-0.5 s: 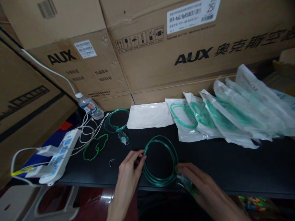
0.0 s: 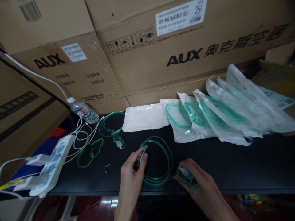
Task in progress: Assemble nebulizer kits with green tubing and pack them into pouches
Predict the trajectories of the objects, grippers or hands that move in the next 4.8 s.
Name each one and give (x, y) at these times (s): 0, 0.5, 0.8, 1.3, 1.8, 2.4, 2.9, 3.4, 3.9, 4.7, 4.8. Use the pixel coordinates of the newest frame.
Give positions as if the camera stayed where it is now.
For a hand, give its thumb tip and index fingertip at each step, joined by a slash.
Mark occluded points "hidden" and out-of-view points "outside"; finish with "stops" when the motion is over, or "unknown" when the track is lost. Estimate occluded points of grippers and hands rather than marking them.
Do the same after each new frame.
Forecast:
coiled green tubing: (155, 161) (156, 163) (156, 163) (155, 162) (158, 168) stops
clear nebulizer mask with green strap: (186, 176) (200, 170) (198, 169) (193, 167) (184, 161) (179, 160) (179, 159) (177, 156) (176, 160) (185, 161) (184, 162)
left hand: (147, 154)/(146, 148) (146, 148)/(149, 143) (151, 145)/(158, 140) (160, 146)/(169, 145) (164, 150)/(171, 148) (165, 152)/(170, 148) (165, 153)/(168, 152) (164, 153)/(167, 156) (161, 152)/(166, 151) (144, 151)/(139, 141) (142, 155)/(138, 149)
right hand: (178, 175)/(176, 171) (182, 171)/(189, 166) (189, 168)/(189, 161) (190, 161)/(182, 151) (174, 160)/(171, 155) (172, 153)/(170, 160) (168, 155)/(169, 163) (175, 159)/(167, 154) (167, 148)/(170, 160) (174, 157)/(173, 161) (173, 157)/(173, 162)

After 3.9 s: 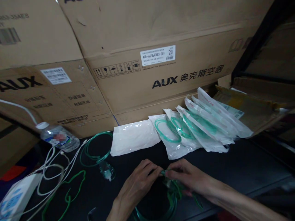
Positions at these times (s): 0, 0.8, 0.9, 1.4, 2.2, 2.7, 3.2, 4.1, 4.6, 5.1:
coiled green tubing: (157, 200) (155, 198) (155, 200) (154, 204) (163, 165) (158, 166) (161, 164) (172, 173) (174, 158) (168, 154)
clear nebulizer mask with green strap: (174, 183) (183, 181) (183, 184) (183, 188) (189, 179) (179, 187) (178, 189) (202, 206) (190, 192) (187, 189)
left hand: (157, 175)/(163, 173) (139, 178)/(132, 166) (136, 184)/(132, 176) (139, 179)/(140, 178) (148, 144)/(151, 149) (148, 161)/(152, 158) (148, 170)/(152, 164) (156, 176)/(148, 168) (169, 178)/(162, 177) (173, 186)/(161, 173)
right hand: (164, 170)/(168, 184) (172, 179)/(172, 184) (172, 180)/(172, 186) (178, 186)/(170, 174) (178, 155)/(170, 153) (172, 161)/(166, 158) (170, 163)/(165, 161) (188, 179)/(187, 183) (188, 162)/(176, 165) (183, 160)/(180, 166)

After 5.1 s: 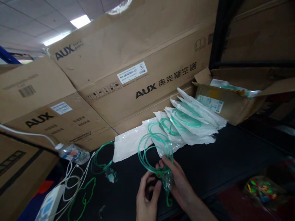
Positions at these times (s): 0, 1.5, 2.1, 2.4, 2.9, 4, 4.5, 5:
coiled green tubing: (154, 153) (154, 179) (151, 175) (149, 175) (154, 174) (160, 176) (174, 190) (192, 208)
clear nebulizer mask with green strap: (167, 179) (181, 203) (177, 190) (174, 193) (177, 189) (183, 189) (203, 203) outside
white and clear pouch: (130, 142) (130, 142) (130, 142) (130, 142) (130, 142) (132, 144) (124, 143) (165, 178)
left hand: (160, 180)/(153, 170) (131, 166)/(141, 162) (141, 166)/(142, 166) (136, 169)/(137, 168) (146, 170)/(150, 174) (128, 157)/(132, 154) (132, 160)/(137, 149) (158, 175)/(161, 164)
right hand: (163, 156)/(164, 162) (159, 179)/(158, 175) (161, 172)/(158, 167) (160, 174)/(156, 169) (161, 171)/(158, 166) (168, 170)/(162, 163) unknown

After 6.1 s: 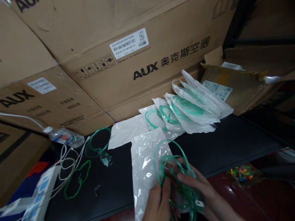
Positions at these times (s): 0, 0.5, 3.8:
coiled green tubing: (174, 175) (181, 176) (181, 197)
clear nebulizer mask with green strap: (194, 195) (194, 199) outside
left hand: (168, 185)/(168, 178) (178, 187)/(183, 190) (166, 184)/(169, 185)
right hand: (179, 173)/(171, 160) (180, 182)/(168, 164) (180, 194)/(167, 182)

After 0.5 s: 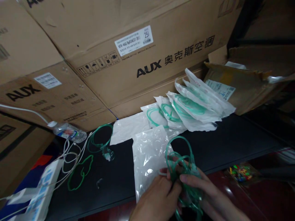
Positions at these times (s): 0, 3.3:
coiled green tubing: (181, 171) (181, 191)
clear nebulizer mask with green strap: (194, 192) (201, 216)
left hand: (179, 181)/(183, 184) (166, 178)/(169, 179)
right hand: (180, 175)/(169, 159) (180, 188)/(167, 177)

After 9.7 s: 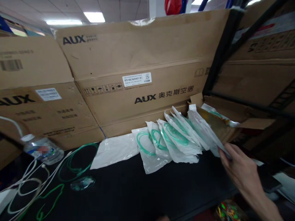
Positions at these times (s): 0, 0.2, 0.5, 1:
white and clear pouch: (206, 131) (197, 122) (191, 121) (193, 122)
right hand: (218, 149)/(216, 148) (207, 134)/(206, 134) (200, 129)/(198, 127) (202, 128)/(196, 118)

